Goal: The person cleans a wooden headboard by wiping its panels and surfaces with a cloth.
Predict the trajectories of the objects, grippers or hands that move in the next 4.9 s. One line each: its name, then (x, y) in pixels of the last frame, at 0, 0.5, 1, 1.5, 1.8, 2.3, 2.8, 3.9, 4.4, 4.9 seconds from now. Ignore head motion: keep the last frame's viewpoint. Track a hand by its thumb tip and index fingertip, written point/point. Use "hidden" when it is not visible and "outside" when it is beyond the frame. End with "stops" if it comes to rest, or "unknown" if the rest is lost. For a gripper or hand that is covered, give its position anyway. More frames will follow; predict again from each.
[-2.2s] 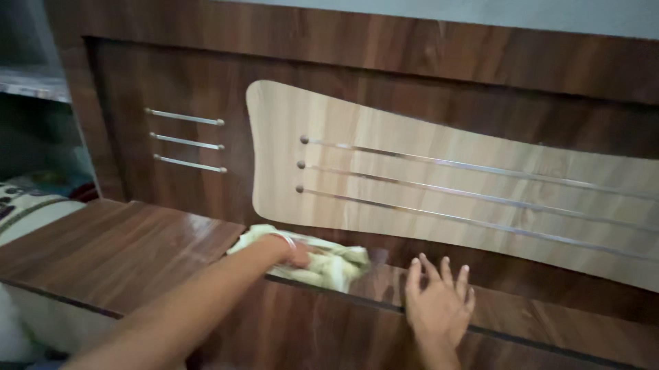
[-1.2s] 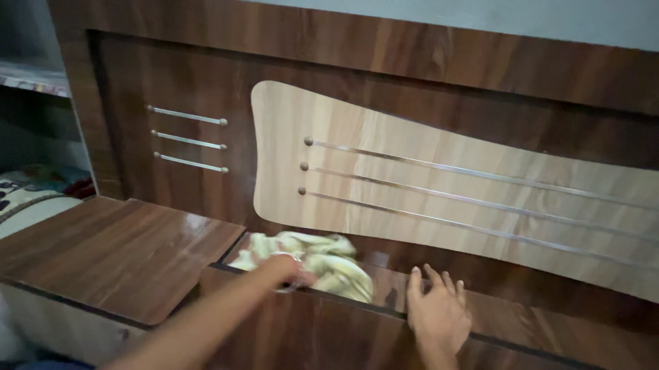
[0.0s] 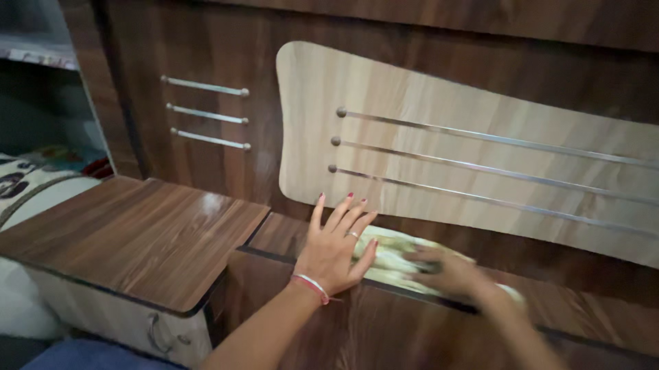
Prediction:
pale yellow-green cloth: (420, 264) (418, 267) (495, 286) (506, 289) (508, 291) (512, 283) (495, 276) (618, 307) (581, 292) (562, 289)
left hand: (375, 244)/(371, 212) (377, 249)/(370, 213) (369, 244)/(367, 210) (369, 245)/(374, 215) (359, 247)/(366, 219) (373, 235)/(362, 201) (460, 280)/(444, 249) (479, 282)/(456, 240) (557, 301)/(530, 275) (553, 294)/(535, 262)
right hand: (413, 277)/(409, 254) (411, 290)/(410, 268) (508, 306)/(506, 293) (511, 294)/(524, 295) (514, 304)/(503, 292) (509, 301)/(494, 282) (506, 290)/(499, 291) (620, 322)/(610, 305) (609, 314)/(578, 297) (574, 311)/(557, 306)

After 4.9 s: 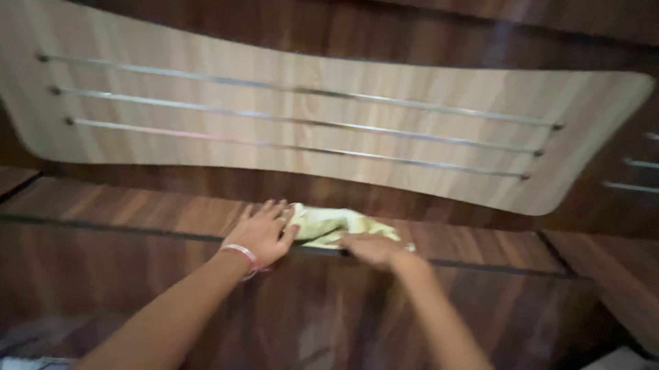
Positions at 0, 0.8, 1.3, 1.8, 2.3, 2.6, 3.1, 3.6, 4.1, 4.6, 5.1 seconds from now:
pale yellow-green cloth: (342, 228) (348, 224) (518, 235) (369, 231) (439, 237) (409, 215) (353, 272) (439, 272) (417, 282) (462, 289) (417, 285)
left hand: (297, 230)/(297, 206) (294, 226)/(302, 193) (294, 229)/(304, 198) (296, 233)/(302, 195) (291, 227)/(304, 194) (292, 227)/(303, 195) (294, 230)/(303, 200) (304, 213)/(303, 186) (334, 271)/(350, 243) (326, 296)/(359, 274) (329, 305)/(355, 281)
right hand: (346, 245)/(349, 244) (368, 245)/(370, 240) (526, 245)/(559, 239) (376, 255)/(398, 232) (453, 252)/(462, 241) (438, 202)/(450, 203) (312, 286)/(339, 236) (384, 299)/(431, 228) (373, 276)/(402, 238) (421, 320)/(440, 248) (360, 305)/(374, 236)

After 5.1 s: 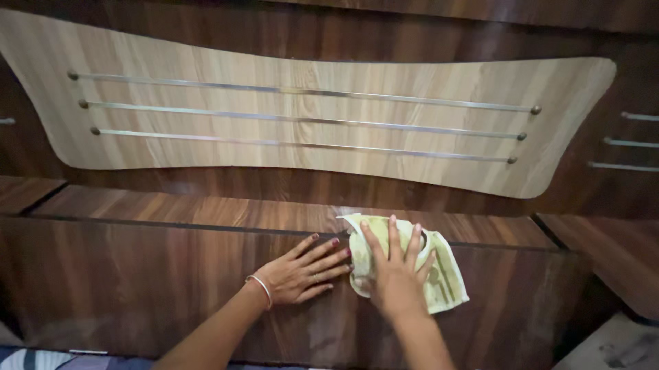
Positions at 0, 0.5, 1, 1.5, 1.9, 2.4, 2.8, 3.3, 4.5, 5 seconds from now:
pale yellow-green cloth: (404, 262) (392, 262) (429, 261) (398, 262) (381, 265) (434, 269) (440, 261) (439, 255) (376, 257) (477, 257)
left hand: (329, 286)/(350, 263) (330, 277)/(334, 241) (332, 271)/(337, 237) (324, 232)/(317, 201) (315, 223)/(314, 193) (313, 223)/(316, 198) (311, 219)/(315, 200) (309, 218)/(313, 205) (305, 223)/(304, 217) (302, 224)/(300, 218)
right hand: (356, 283)/(364, 222) (355, 255)/(367, 220) (380, 280)/(394, 217) (369, 280)/(379, 226) (356, 234)/(387, 208) (404, 268)/(416, 219) (409, 254)/(417, 221) (433, 268)/(416, 223) (360, 250)/(358, 231) (454, 287)/(461, 221)

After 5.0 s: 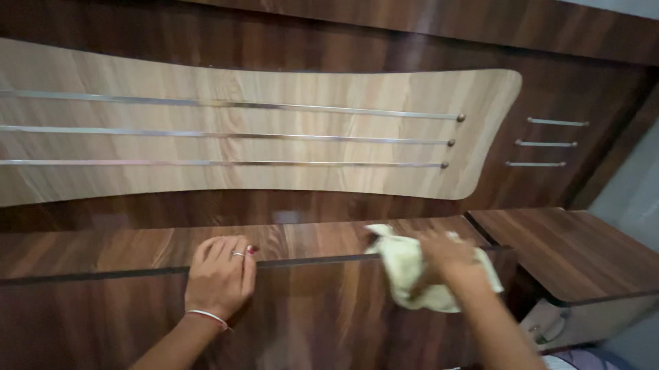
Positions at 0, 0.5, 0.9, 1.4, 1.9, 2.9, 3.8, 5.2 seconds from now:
pale yellow-green cloth: (432, 269) (315, 284) (416, 274) (347, 273) (376, 281) (337, 276) (319, 280) (354, 283)
left hand: (251, 253)/(247, 246) (252, 255)/(247, 245) (252, 250)/(248, 246) (248, 252)/(244, 248) (249, 254)/(244, 250) (250, 254)/(245, 249) (257, 254)/(251, 247) (252, 305)/(228, 277)
right hand: (414, 303)/(415, 233) (288, 284)/(277, 242) (393, 297)/(409, 243) (320, 301)/(321, 241) (351, 285)/(343, 247) (315, 274)/(299, 248) (290, 285)/(272, 244) (300, 336)/(333, 266)

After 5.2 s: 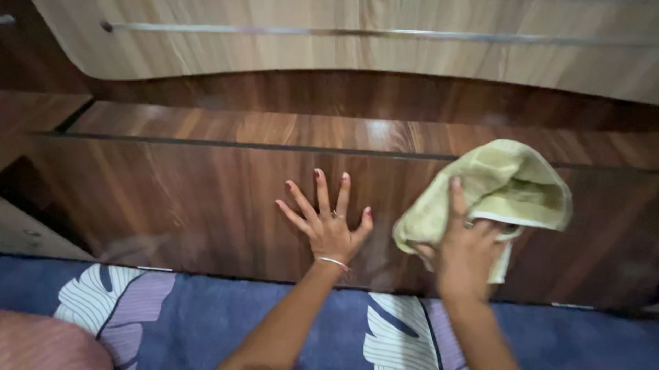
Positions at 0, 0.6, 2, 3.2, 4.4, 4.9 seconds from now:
pale yellow-green cloth: (484, 203) (541, 203) (479, 189) (452, 216) (306, 197) (316, 202)
left hand: (365, 208)/(346, 176) (357, 205)/(342, 174) (355, 209)/(346, 177) (493, 234)/(486, 177) (333, 181)/(317, 156) (335, 181)/(321, 160)
right hand: (411, 247)/(459, 181) (471, 242)/(549, 175) (448, 234)/(454, 165) (469, 211)/(536, 142) (388, 242)/(422, 157) (401, 221)/(425, 164)

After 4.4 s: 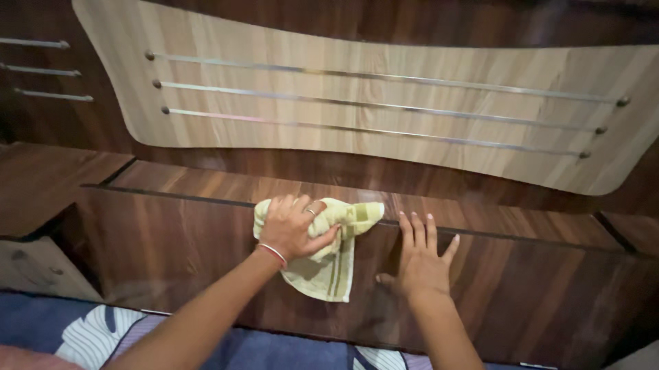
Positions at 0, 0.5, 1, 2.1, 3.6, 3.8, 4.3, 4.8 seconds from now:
pale yellow-green cloth: (312, 242) (320, 246) (323, 242) (313, 245) (225, 232) (208, 233) (330, 243) (284, 236)
left hand: (335, 229)/(323, 208) (336, 229)/(326, 211) (335, 225)/(327, 208) (334, 232)/(322, 215) (248, 225)/(238, 196) (235, 216)/(219, 194) (359, 240)/(350, 204) (317, 221)/(298, 197)
right hand: (378, 284)/(406, 213) (389, 266)/(408, 219) (387, 253)/(411, 212) (384, 248)/(413, 224) (372, 225)/(395, 213) (369, 227)/(394, 215) (377, 259)/(387, 218) (360, 263)/(379, 208)

